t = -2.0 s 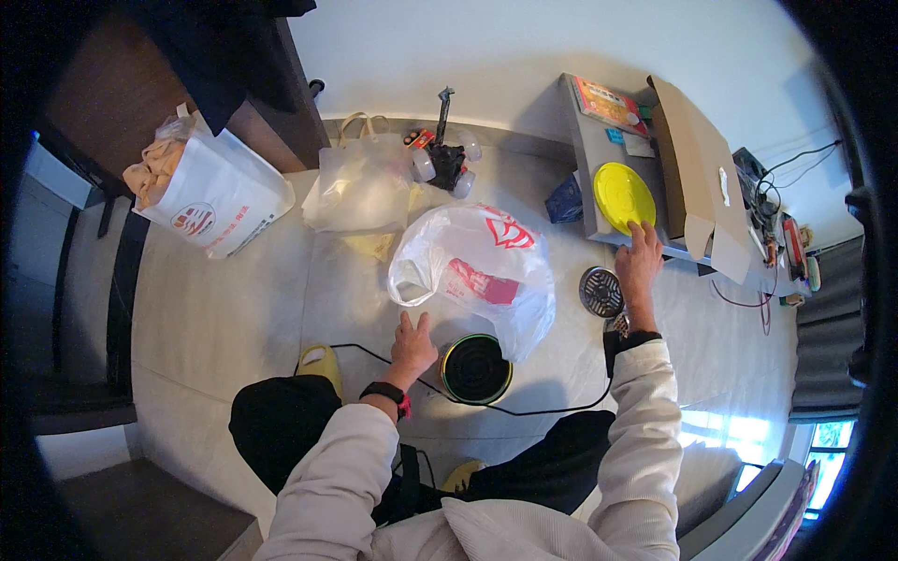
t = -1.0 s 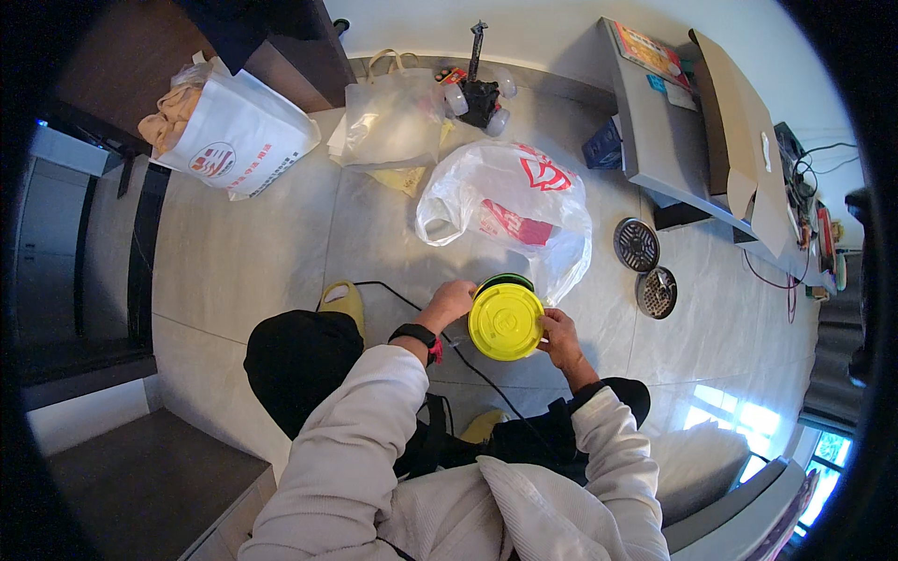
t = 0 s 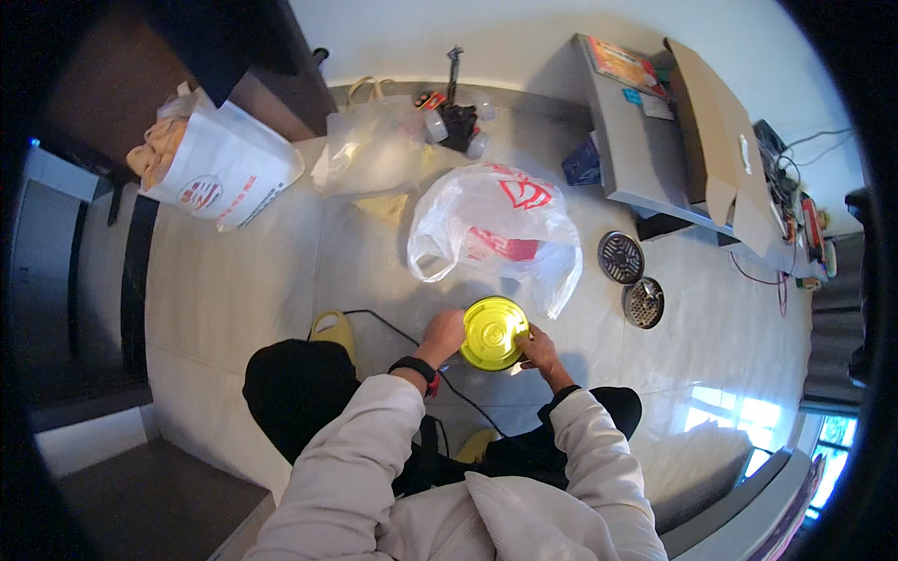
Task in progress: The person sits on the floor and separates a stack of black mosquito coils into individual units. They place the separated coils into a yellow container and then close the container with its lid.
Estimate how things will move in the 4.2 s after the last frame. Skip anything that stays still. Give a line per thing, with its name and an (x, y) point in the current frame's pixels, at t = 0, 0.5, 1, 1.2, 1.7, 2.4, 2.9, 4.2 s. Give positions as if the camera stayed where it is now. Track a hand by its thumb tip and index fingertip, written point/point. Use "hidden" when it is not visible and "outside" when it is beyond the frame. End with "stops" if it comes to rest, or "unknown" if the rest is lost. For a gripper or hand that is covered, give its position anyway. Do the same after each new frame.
white plastic bag with red logo: (498, 231) (498, 231) (503, 216) (501, 215) (491, 232) (492, 237) (494, 237) (474, 233)
left hand: (460, 321)/(458, 324) (442, 295)/(442, 289) (445, 264)/(451, 257) (445, 251)/(446, 235) (456, 323)/(460, 314) (465, 324)/(465, 311) (465, 330)/(469, 315) (450, 318)/(458, 313)
right hand: (514, 340)/(520, 324) (547, 300)/(550, 303) (577, 283)/(569, 283) (534, 341)/(534, 343) (502, 367)/(498, 360) (488, 365)/(487, 360) (485, 363)/(479, 362) (511, 363)/(518, 348)

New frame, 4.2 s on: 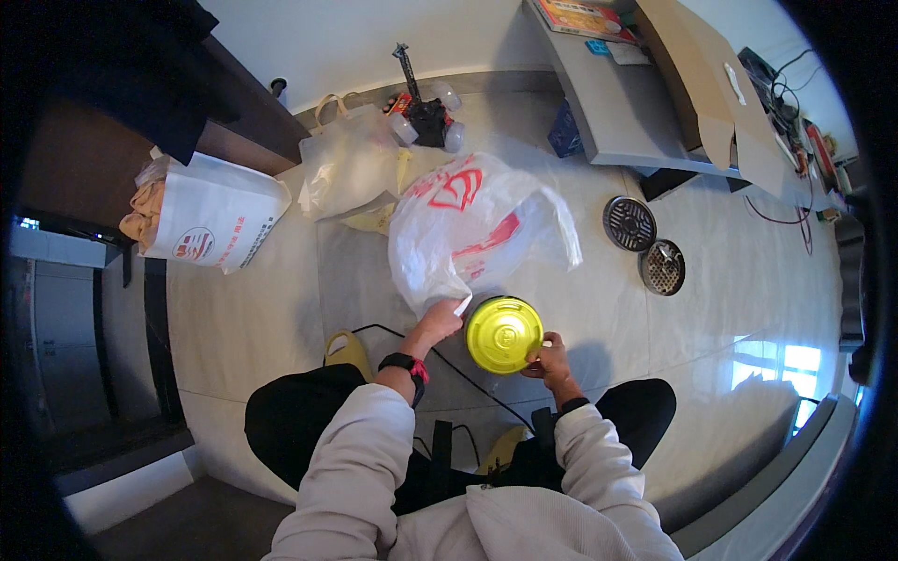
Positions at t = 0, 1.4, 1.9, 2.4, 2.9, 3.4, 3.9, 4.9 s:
yellow round lid: (505, 334) (521, 343) (484, 254) (493, 252) hidden hidden hidden hidden
round mosquito coil tub: (502, 335) (499, 338) (467, 259) (489, 258) hidden hidden hidden hidden
white plastic bag with red logo: (470, 227) (484, 216) (480, 182) (459, 213) (469, 259) (509, 266) (484, 227) (420, 179)
left hand: (459, 320)/(467, 313) (451, 285)/(447, 274) (415, 272)/(411, 247) (454, 280)/(464, 270) (500, 390)/(511, 390) (502, 389)/(493, 382) (381, 301)/(386, 296) (384, 205)/(392, 194)
right hand: (530, 356)/(536, 338) (553, 339)/(559, 341) (530, 252)/(534, 254) (529, 250)/(535, 254) (502, 251)/(503, 250) (527, 257)/(526, 257) (511, 269)/(506, 267) (592, 147)/(615, 130)

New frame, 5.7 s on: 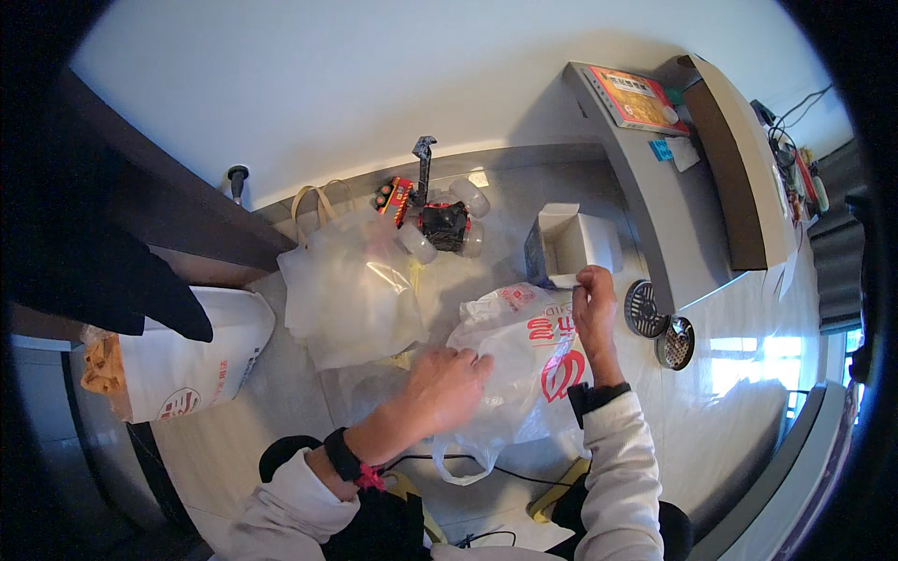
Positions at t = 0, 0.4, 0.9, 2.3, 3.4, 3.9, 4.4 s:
white plastic bag with red logo: (519, 367) (519, 367) (519, 367) (524, 361) (509, 322) (517, 320) (517, 320)
small blue cardboard box: (564, 248) (541, 309) (487, 368) (407, 436) (389, 441) (401, 427) (429, 413)
left hand: (473, 386)/(479, 358) (483, 329)/(474, 264) (443, 363)/(447, 328) (392, 414)/(403, 417) (397, 406)/(400, 407) (396, 415)/(405, 414) (425, 414)/(429, 409)
right hand: (584, 291)/(585, 281) (580, 372)/(579, 375) (532, 435)/(548, 452) (586, 378)/(598, 366) (555, 336)/(544, 325) (628, 355)/(630, 351) (634, 339)/(639, 328)

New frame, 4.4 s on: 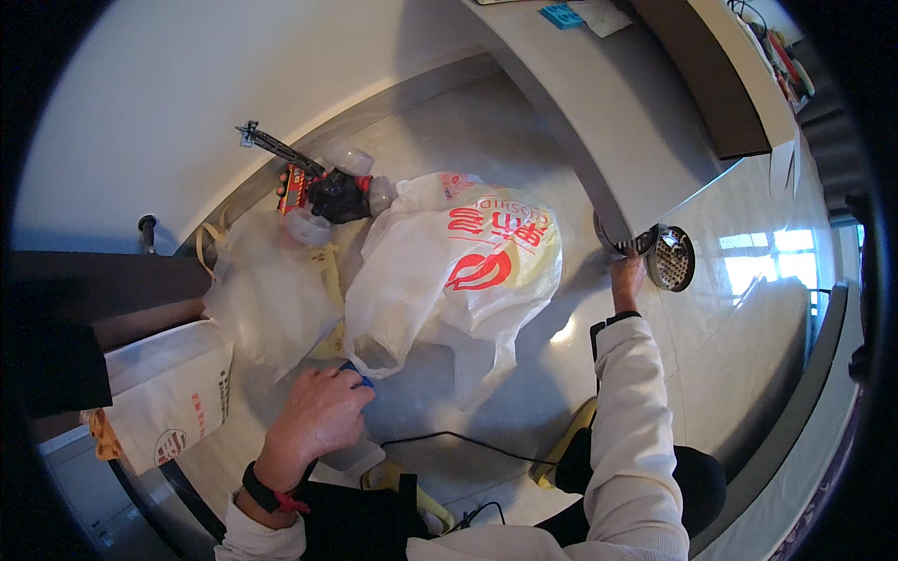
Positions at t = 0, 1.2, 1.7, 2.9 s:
small blue cardboard box: (351, 414) (369, 445) stops
slotted metal coil holder lid: (623, 236) (700, 247) (692, 256) (651, 198)
round metal coil holder tray: (671, 258) (671, 258) (671, 258) (637, 212)
left hand: (354, 412)/(360, 405) (404, 391)/(404, 374) (413, 389)/(412, 373) (413, 382)/(408, 378)
right hand: (621, 261)/(625, 247) (692, 278)/(691, 279) (685, 284)/(688, 288) (654, 238)/(649, 237)

